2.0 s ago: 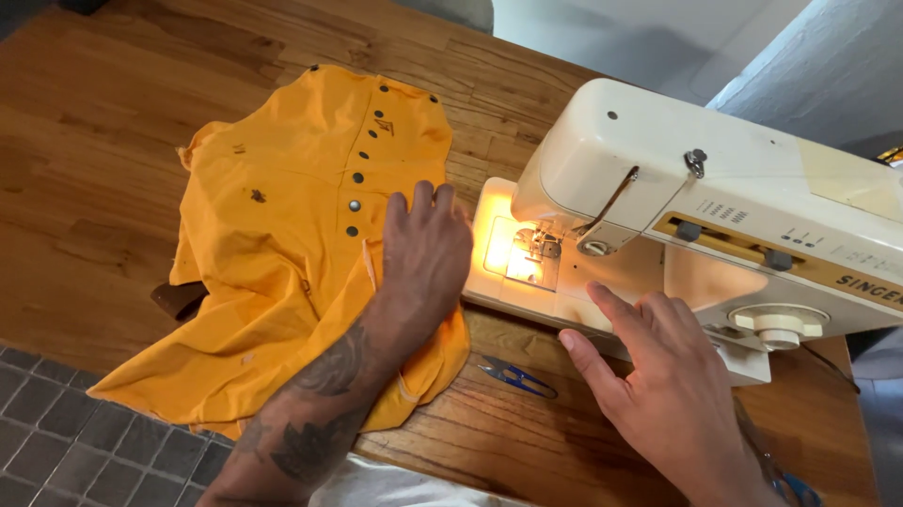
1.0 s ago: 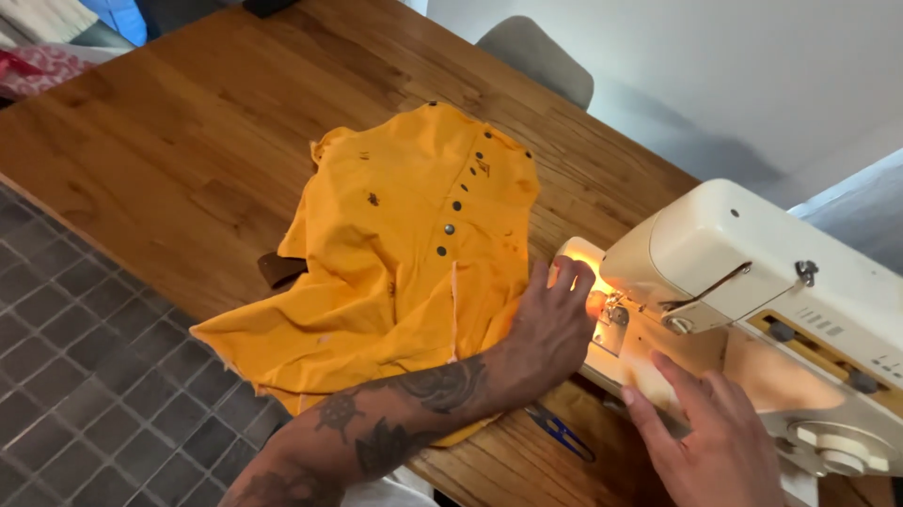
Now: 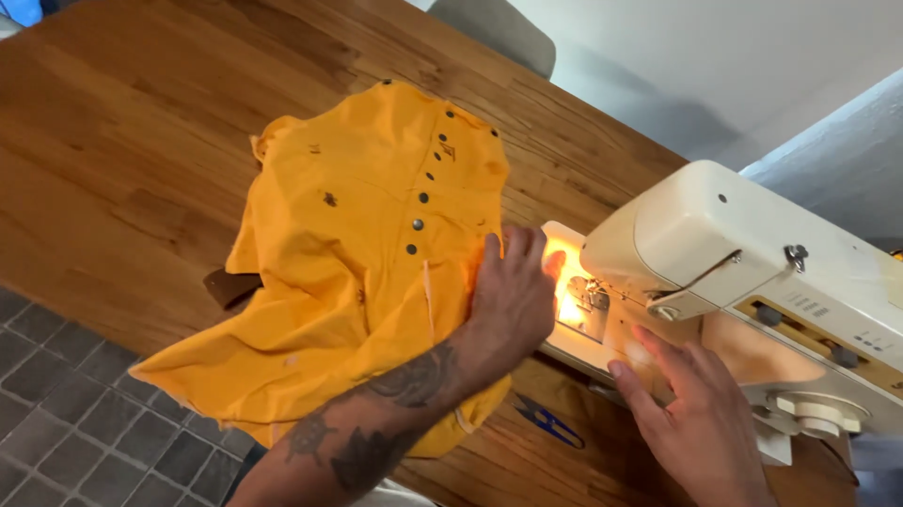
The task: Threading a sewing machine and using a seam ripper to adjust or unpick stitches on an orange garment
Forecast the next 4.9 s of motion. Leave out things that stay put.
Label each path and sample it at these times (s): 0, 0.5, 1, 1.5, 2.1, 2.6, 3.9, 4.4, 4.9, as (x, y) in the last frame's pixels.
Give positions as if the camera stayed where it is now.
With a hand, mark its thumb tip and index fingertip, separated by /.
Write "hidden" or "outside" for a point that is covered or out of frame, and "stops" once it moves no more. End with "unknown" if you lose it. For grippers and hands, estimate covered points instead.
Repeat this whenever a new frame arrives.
orange garment with snap buttons: (356, 268) (356, 268) (356, 268) (364, 261) (400, 303) (412, 307) (419, 314) (417, 312) (435, 339)
left hand: (552, 276)/(542, 258) (556, 306)/(556, 304) (528, 253)/(535, 204) (413, 381)/(448, 366) (465, 410)/(443, 388) (567, 461)/(550, 407) outside outside outside/(690, 497)
right hand: (621, 369)/(637, 326) (635, 371)/(651, 326) (607, 413)/(624, 362) (465, 450)/(487, 419) outside outside outside outside outside

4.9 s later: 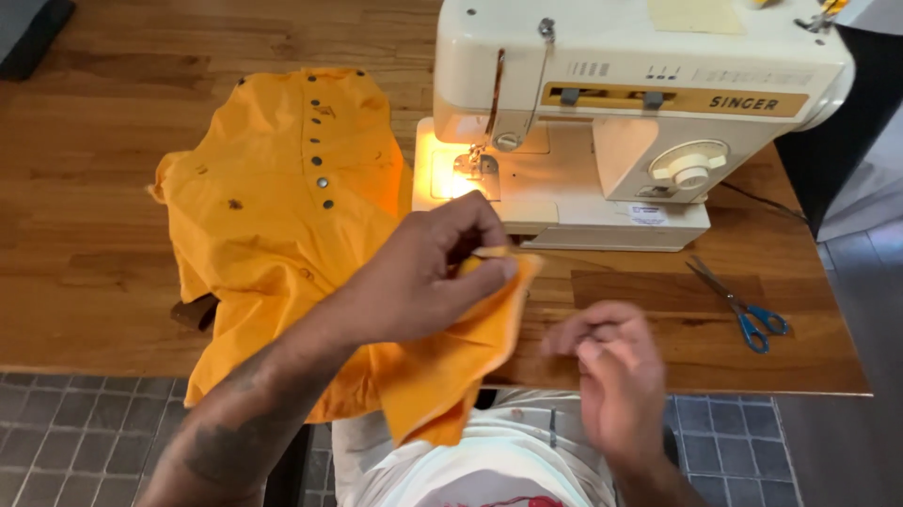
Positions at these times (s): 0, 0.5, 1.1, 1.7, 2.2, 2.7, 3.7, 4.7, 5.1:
small dark blue thread snips: hidden hidden hidden hidden hidden hidden hidden (569, 329) (559, 301)
blue-handled scissors: (742, 310) (742, 310) (742, 310) (742, 310) (742, 310) (715, 287) (710, 311) stops
left hand: (515, 265)/(494, 260) (516, 276)/(515, 243) (533, 304)/(531, 277) (532, 312)/(530, 276) (541, 329)/(536, 285) (539, 312)/(523, 284) (540, 309)/(517, 285) (521, 292)/(494, 266) (516, 301)/(501, 259)
right hand: (576, 350)/(580, 333) (562, 359)/(553, 362) (568, 316)/(554, 325) (563, 318)/(558, 327) (564, 318)/(559, 325) (694, 298)/(710, 287) (516, 324)/(512, 281) (558, 337)/(539, 299) (560, 312)/(551, 282)

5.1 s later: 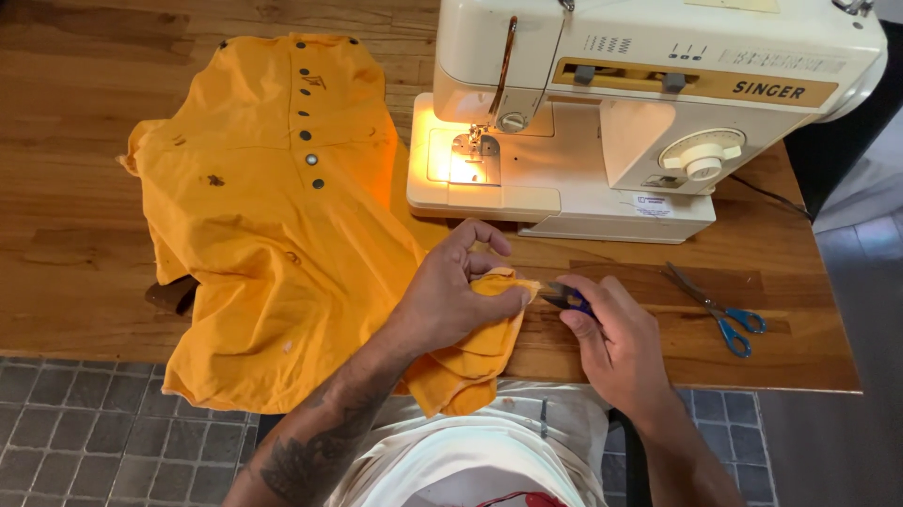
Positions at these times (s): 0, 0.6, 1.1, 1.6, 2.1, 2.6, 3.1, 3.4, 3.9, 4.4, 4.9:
orange garment with snap buttons: (308, 232) (307, 232) (306, 229) (309, 232) (311, 236) (317, 246) (342, 263) (341, 258) (365, 267) stops
small dark blue thread snips: (567, 299) (559, 296) (577, 295) (593, 288) (548, 335) (610, 315) (635, 281) (614, 304) (598, 318) (652, 347) (652, 347)
left hand: (520, 296)/(506, 251) (519, 301)/(508, 254) (519, 299)/(509, 253) (526, 297)/(528, 262) (507, 251)/(514, 233) (462, 230)/(467, 220) (498, 305)/(504, 260) (485, 269)/(476, 289) (400, 223)/(395, 245) (350, 198)/(353, 220) (252, 233)/(273, 258)
right hand: (566, 308)/(557, 276) (560, 307)/(551, 285) (571, 296)/(553, 284) (546, 299)/(549, 295) (506, 326)/(535, 352) (576, 311)/(558, 309) (598, 293)/(581, 303) (546, 336)/(559, 313) (586, 325)/(598, 310) (557, 339)/(546, 324) (602, 319)/(593, 323)

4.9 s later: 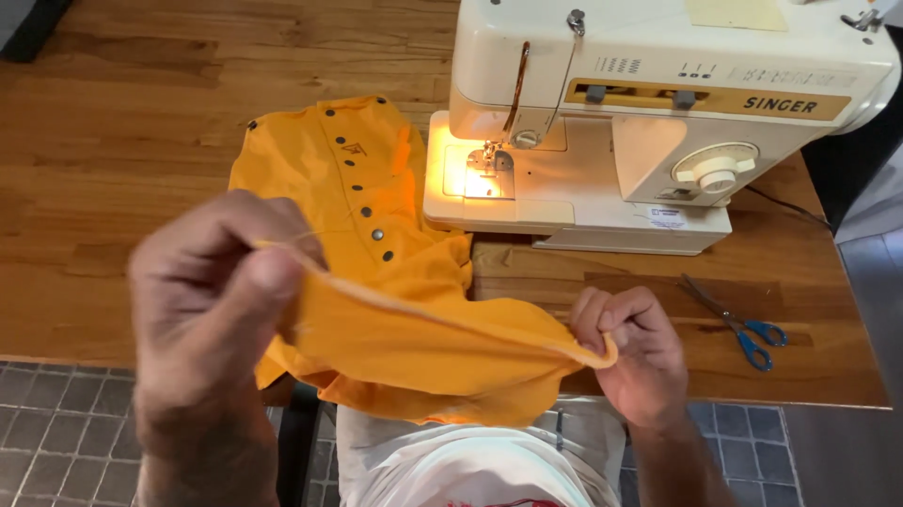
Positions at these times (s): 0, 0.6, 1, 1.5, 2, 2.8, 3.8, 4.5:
orange garment with snap buttons: (388, 282) (361, 272) (353, 274) (354, 279) (353, 284) (359, 284) stops
left hand: (289, 251)/(306, 272) (446, 286)/(437, 291) (521, 342)/(507, 289) (502, 311)/(510, 304) (513, 296)/(498, 316) (539, 307)/(552, 286) (537, 352)/(538, 339) (527, 337)/(540, 276)
right hand: (617, 330)/(608, 334) (561, 328)/(562, 319) (529, 335)/(527, 327) (552, 360)/(564, 324) (546, 351)/(543, 340) (545, 354)/(544, 351) (556, 348)/(561, 323) (556, 350)/(558, 325)

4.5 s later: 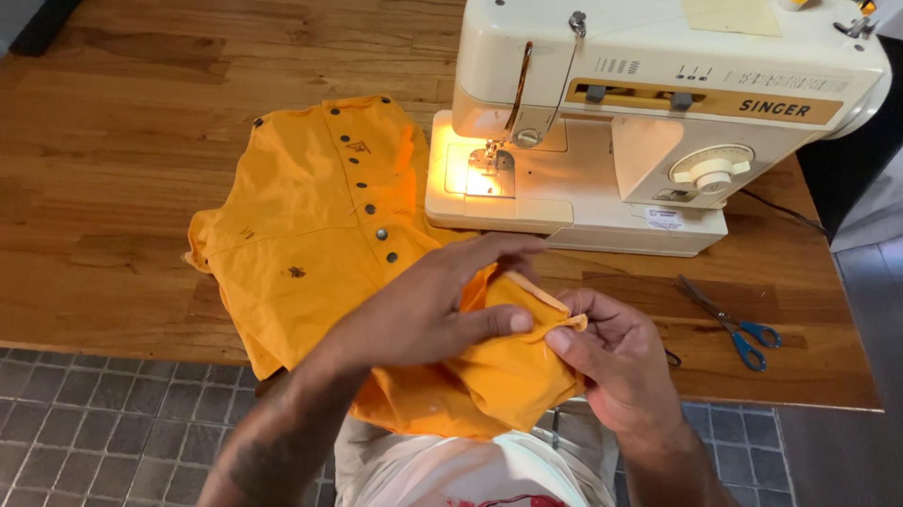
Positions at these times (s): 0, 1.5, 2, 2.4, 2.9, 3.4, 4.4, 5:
orange garment with snap buttons: (367, 270) (370, 266) (361, 255) (362, 252) (358, 254) (380, 259) (365, 264) (369, 255)
left hand: (528, 322)/(541, 265) (531, 320)/(544, 267) (507, 287)/(522, 280) (482, 285)/(492, 275) (478, 281)/(477, 272) (546, 393)/(468, 362) (538, 287)/(538, 236) (534, 270)/(514, 242)
right hand: (556, 340)/(558, 316) (559, 309)/(560, 301) (518, 367)/(510, 333) (513, 387)/(488, 346) (510, 339)/(507, 323) (525, 292)/(538, 295) (544, 292)/(540, 272) (552, 286)/(559, 268)

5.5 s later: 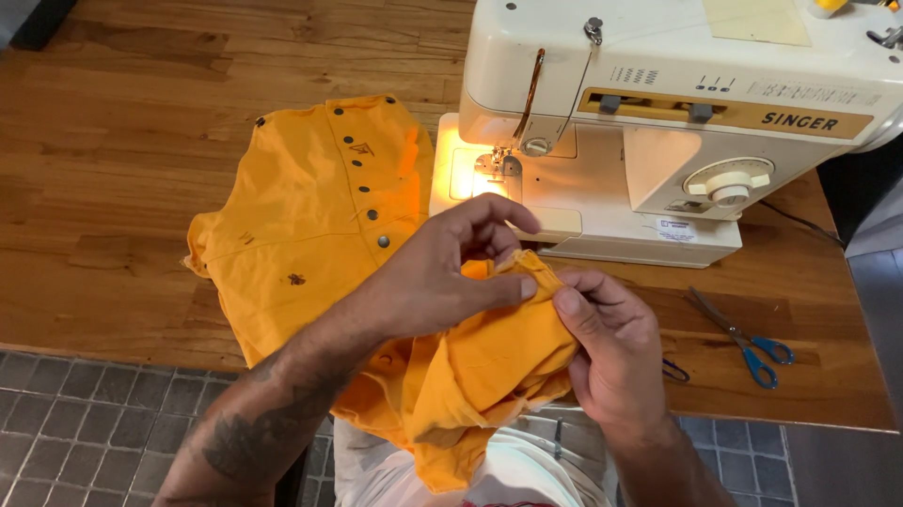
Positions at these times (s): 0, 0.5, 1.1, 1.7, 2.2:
orange garment with snap buttons: (364, 275) (366, 278) (340, 278) (313, 309) (342, 267)
left hand: (534, 287)/(535, 248) (519, 257)/(510, 266) (432, 260)/(432, 272) (377, 183)/(390, 174) (475, 198)/(478, 175)
right hand: (563, 298)/(558, 286) (535, 339)/(543, 325) (482, 338)/(489, 332) (411, 292)/(413, 277) (491, 235)/(488, 238)

